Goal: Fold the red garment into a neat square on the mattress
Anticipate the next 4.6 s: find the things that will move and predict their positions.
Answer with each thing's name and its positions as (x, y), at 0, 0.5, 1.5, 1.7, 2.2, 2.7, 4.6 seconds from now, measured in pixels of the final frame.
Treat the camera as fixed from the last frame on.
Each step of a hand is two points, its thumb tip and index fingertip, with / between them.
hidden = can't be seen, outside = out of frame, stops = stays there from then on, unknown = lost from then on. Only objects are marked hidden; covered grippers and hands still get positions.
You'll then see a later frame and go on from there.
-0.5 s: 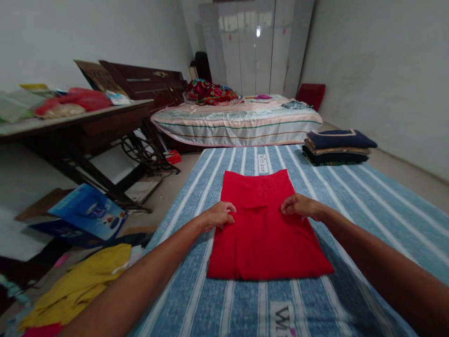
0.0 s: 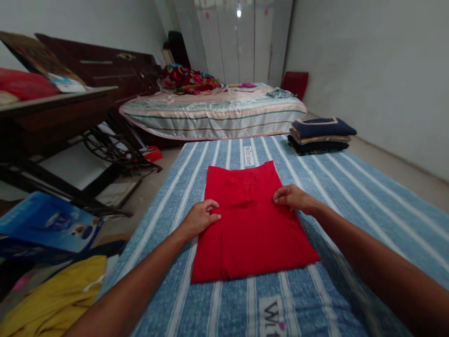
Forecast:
red garment: (248, 223) (248, 220) (248, 216) (246, 216) (250, 219) (247, 219) (244, 232)
left hand: (223, 216)/(220, 210) (221, 213)/(221, 208) (285, 225)/(287, 214) (295, 221)/(296, 212) (297, 221)/(292, 213) (296, 222)/(292, 213) (176, 291)/(193, 293)
right hand: (277, 203)/(276, 202) (281, 200)/(281, 196) (301, 237)/(309, 245) (303, 237)/(313, 246) (303, 244)/(312, 250) (301, 247)/(294, 248) (320, 264)/(310, 277)

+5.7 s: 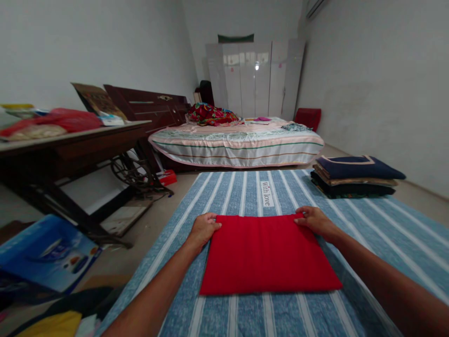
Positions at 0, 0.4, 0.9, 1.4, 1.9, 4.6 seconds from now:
red garment: (267, 254) (266, 253) (265, 252) (266, 252) (292, 323) outside
left hand: (222, 226)/(220, 217) (222, 222)/(220, 216) (223, 222)/(215, 218) (227, 220)/(221, 216) (195, 278)/(204, 267) outside
right hand: (294, 223)/(294, 216) (295, 223)/(298, 222) (295, 222)/(301, 221) (295, 217)/(302, 215) outside (225, 289)/(216, 285)

